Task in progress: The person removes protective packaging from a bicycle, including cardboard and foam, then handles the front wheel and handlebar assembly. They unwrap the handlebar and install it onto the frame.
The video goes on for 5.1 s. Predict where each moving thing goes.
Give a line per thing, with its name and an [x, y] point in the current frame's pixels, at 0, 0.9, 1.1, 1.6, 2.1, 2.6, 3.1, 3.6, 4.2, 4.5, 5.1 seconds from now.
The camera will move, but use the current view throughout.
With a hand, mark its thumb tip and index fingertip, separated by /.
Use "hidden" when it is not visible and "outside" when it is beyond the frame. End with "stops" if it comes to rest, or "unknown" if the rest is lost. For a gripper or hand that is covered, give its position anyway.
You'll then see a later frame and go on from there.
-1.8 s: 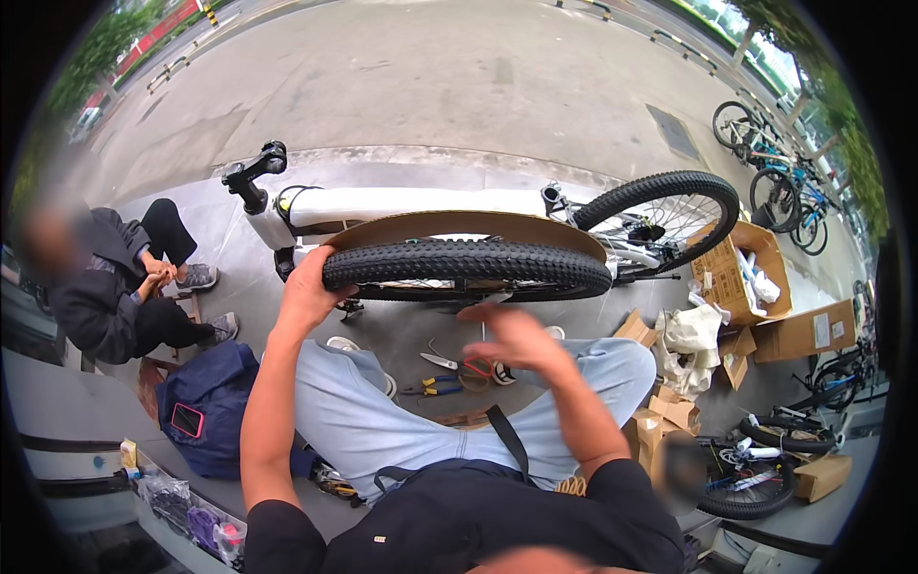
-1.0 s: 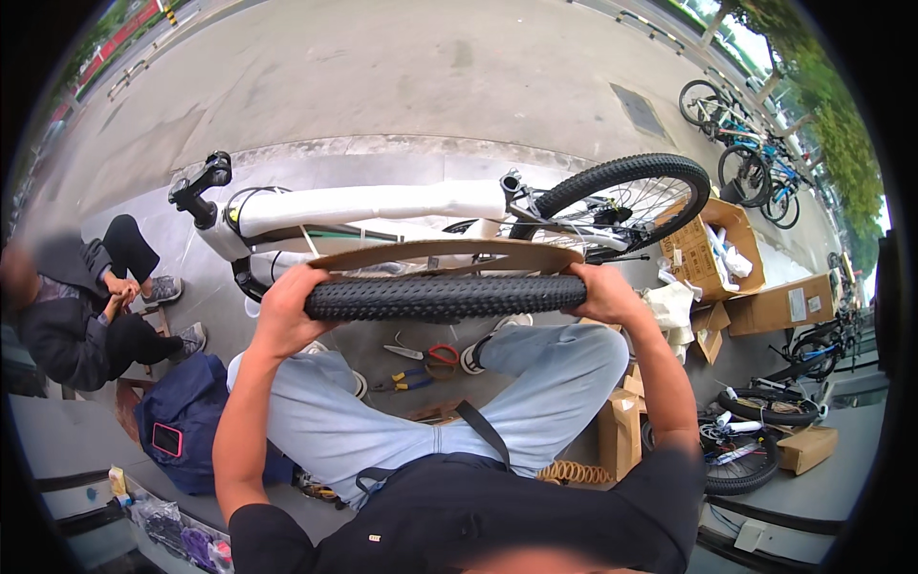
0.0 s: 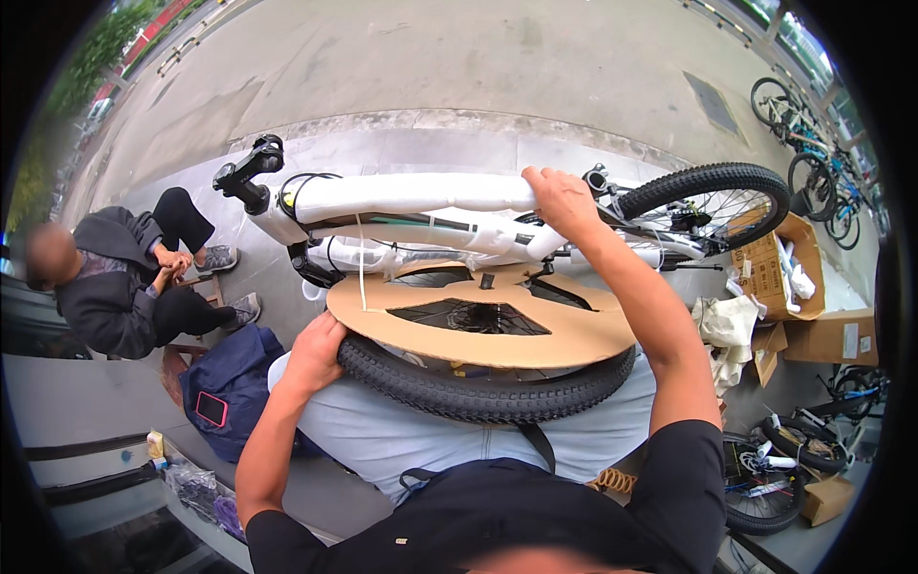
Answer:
red-handled scissors: hidden hidden hidden hidden hidden [573, 456] [469, 290] [416, 281] [413, 281] [415, 281] [718, 297]
white foam-wrapped bicycle frame: [438, 212] [440, 215] [454, 213] [461, 206] [443, 207] [440, 212] [440, 210] [437, 204] [438, 204] [442, 204] [460, 210]
left hand: [350, 352]/[356, 320] [299, 263]/[295, 235] [368, 209]/[357, 173] [382, 216]/[362, 174] [386, 214]/[364, 174] [389, 207]/[369, 168] [393, 206]/[370, 169] [389, 207]/[368, 171] stops
right hand: [539, 200]/[532, 180] [518, 417]/[509, 396] [501, 348]/[501, 331] [502, 336]/[506, 323] [504, 358]/[501, 339] [593, 469]/[596, 455] [503, 324]/[548, 296] [422, 304]/[470, 294] [419, 301]/[466, 293] [422, 300]/[460, 287] [705, 318]/[723, 325]

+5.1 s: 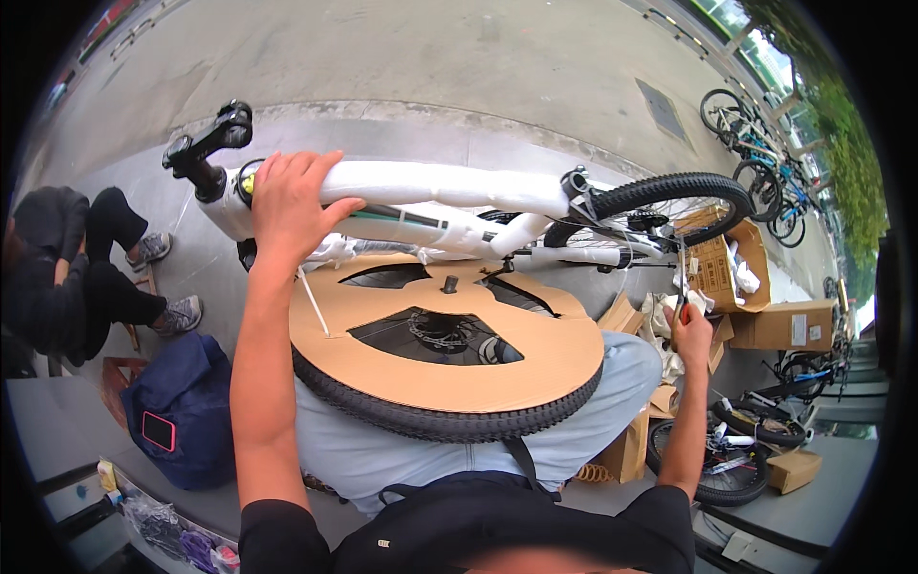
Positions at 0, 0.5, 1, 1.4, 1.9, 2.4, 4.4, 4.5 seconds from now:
front wheel with black knobby tire: [446, 352] [446, 352] [446, 352] [464, 346] [455, 348] [453, 353] [494, 293] [495, 294]
round cardboard wheel protector: [448, 324] [448, 324] [448, 324] [464, 322] [461, 328] [498, 336] [549, 272] [550, 272]
left hand: [352, 202]/[336, 155] [367, 197]/[361, 158] [440, 284]/[422, 280] [442, 279]/[419, 281] [441, 278]/[427, 285] [453, 260]/[439, 276] [470, 352]/[507, 287] [472, 351]/[514, 288]
right hand: [666, 313]/[683, 320] [552, 374]/[558, 375] [684, 349]/[687, 343] [528, 429]/[540, 385] [528, 428]/[538, 387] [527, 434]/[534, 392] [595, 309]/[611, 270] [600, 307]/[612, 271]

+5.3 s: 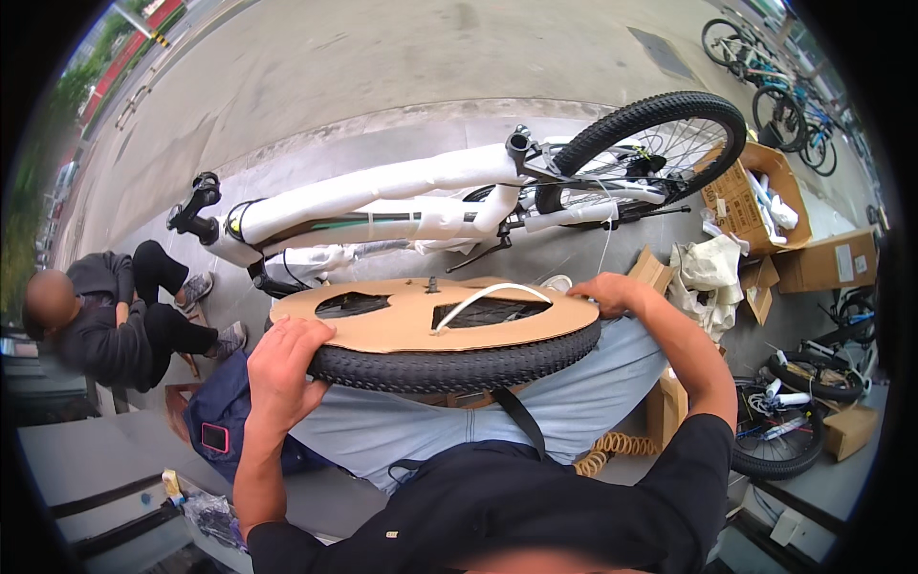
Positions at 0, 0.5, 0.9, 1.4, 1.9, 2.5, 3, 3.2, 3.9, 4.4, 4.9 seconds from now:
front wheel with black knobby tire: [433, 344] [426, 360] [415, 357] [416, 352] [436, 346] [442, 333] [444, 337] [443, 340] [447, 285] [449, 281] [458, 285]
round cardboard wheel protector: [433, 311] [415, 333] [420, 316] [473, 246] [721, 148] [809, 160] [825, 338] [796, 362] stops
white zip tie: [485, 291] [485, 291] [485, 291] [485, 291] [485, 291] [485, 291] [485, 291] [485, 291] [475, 294] [471, 295] [603, 175]
left hand: [325, 370]/[331, 335] [339, 397]/[323, 362] [333, 398]/[310, 388] [332, 395]/[315, 372] [327, 378]/[308, 351] [320, 368]/[299, 343] [318, 366]/[298, 342] [329, 363]/[310, 336] [390, 300]/[360, 256] [389, 304]/[360, 262] [374, 313]/[347, 279]
right hand: [599, 310]/[572, 294] [559, 262]/[542, 258] [560, 245]/[550, 240] [646, 225]/[642, 221] [833, 269]/[826, 267] [825, 284]/[820, 278] [811, 348]/[806, 349] [768, 325]/[761, 326] [512, 348]/[500, 323] [483, 314]/[481, 309] [617, 199]/[623, 208]

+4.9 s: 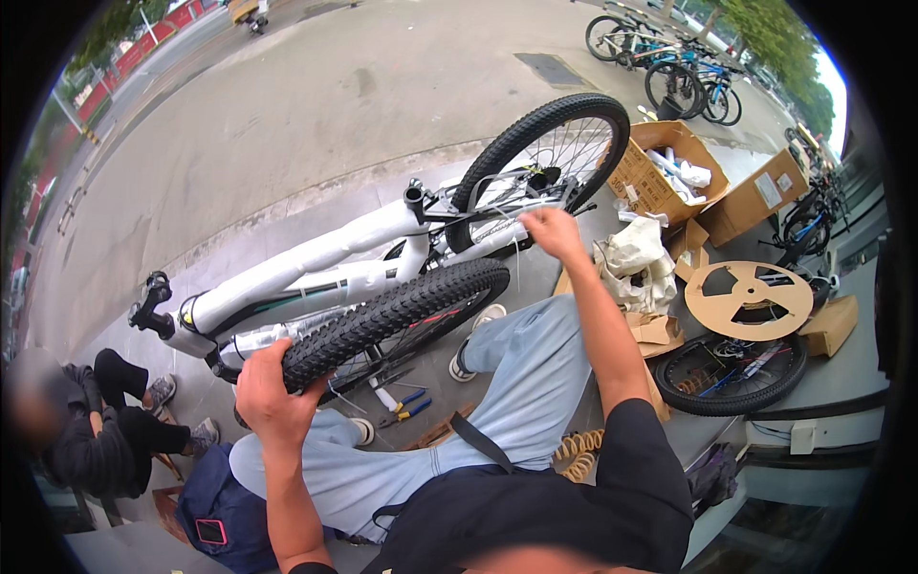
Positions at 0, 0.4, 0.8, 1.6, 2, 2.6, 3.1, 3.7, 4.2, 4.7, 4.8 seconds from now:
front wheel with black knobby tire: [384, 330] [389, 332] [391, 334] [387, 330] [388, 295] [390, 295] [382, 303] [397, 304] stops
white zip tie: [495, 201] [579, 138] [722, 131] hidden hidden hidden hidden hidden hidden hidden hidden
white zip tie: hidden hidden hidden hidden [351, 377] [376, 408] [252, 309] [334, 244] [349, 253] [309, 273] [307, 280]
black plastic hub protector disc: hidden hidden hidden hidden hidden hidden hidden [411, 353] [405, 382] [419, 376] [448, 344]
left hand: [320, 372]/[289, 344] [314, 379]/[285, 349] [317, 376]/[286, 346] [327, 395]/[297, 361] [368, 400]/[351, 399] [382, 416]/[377, 417] [272, 295]/[277, 292] [321, 274]/[312, 286] [331, 276]/[321, 292] [297, 301]/[296, 304] [295, 310]/[294, 312]
right hand: [518, 219]/[527, 225] [588, 187]/[584, 166] [749, 124]/[766, 118] [418, 322]/[405, 267] [475, 231]/[480, 207] [477, 240]/[481, 210] [450, 251]/[460, 209] [434, 362]/[420, 340] [430, 386]/[412, 382] [445, 387]/[440, 359] [485, 359]/[485, 332]

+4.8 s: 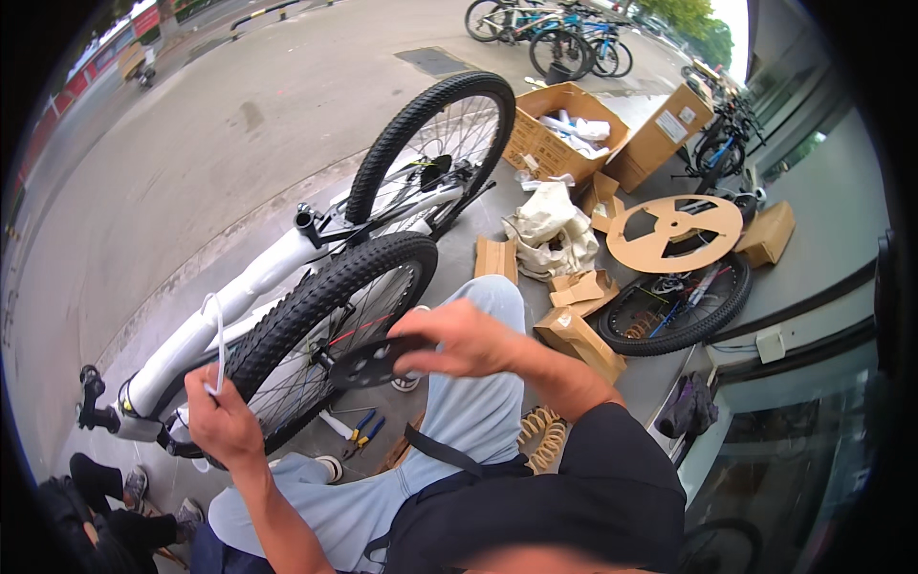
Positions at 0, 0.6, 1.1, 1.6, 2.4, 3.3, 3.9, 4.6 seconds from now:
front wheel with black knobby tire: [313, 342] [331, 347] [390, 346] [362, 381] [305, 357] [303, 367] [280, 398] [284, 469]
white zip tie: [218, 337] [225, 367] [299, 405] hidden hidden hidden hidden hidden
black plastic hub protector disc: [376, 362] [551, 236] stops
left hand: [214, 371]/[216, 372] [223, 393]/[225, 394] [300, 415]/[287, 414] [338, 444]/[285, 420] [281, 395]/[237, 374] [279, 406]/[235, 385] [227, 474]/[183, 437] [242, 529]/[235, 513]
right hand: [410, 369]/[402, 341] [531, 247]/[525, 246] [334, 426]/[300, 416] [573, 95]/[584, 88] [365, 376]/[365, 377] [377, 352]/[375, 357] [435, 333]/[396, 336] [265, 402]/[287, 408]

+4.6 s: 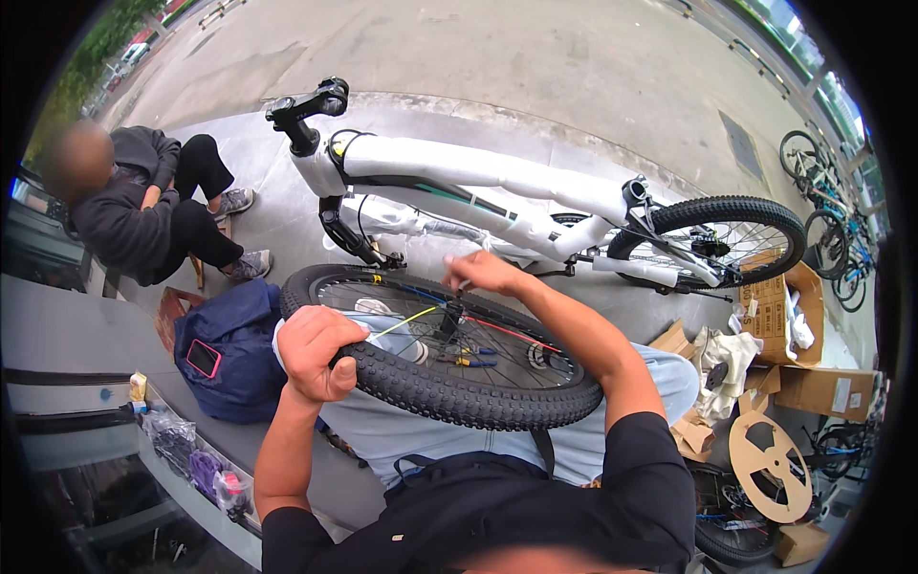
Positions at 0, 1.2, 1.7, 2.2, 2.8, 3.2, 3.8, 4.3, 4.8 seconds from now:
front wheel with black knobby tire: [445, 344] [406, 357] [266, 357] [250, 293] [253, 277] [253, 252] [280, 144] stops
white foam-wrapped bicycle frame: [480, 189] [480, 189] [475, 186] [471, 183] [462, 188] [462, 187] [483, 191] stops
left hand: [365, 360]/[359, 334] [367, 354]/[377, 332] [232, 277]/[229, 240] [197, 234]/[207, 207] [181, 260]/[175, 265] [179, 225]/[175, 225] [291, 98]/[284, 85] [305, 72]/[296, 97] [310, 72]/[303, 95]
right hand: [445, 265]/[453, 286] [562, 194]/[572, 150] [574, 203]/[576, 167] [573, 203]/[577, 168] [569, 205]/[575, 170] [571, 207]/[574, 170] [554, 208]/[567, 175] [507, 227]/[518, 210] [506, 211]/[518, 204]

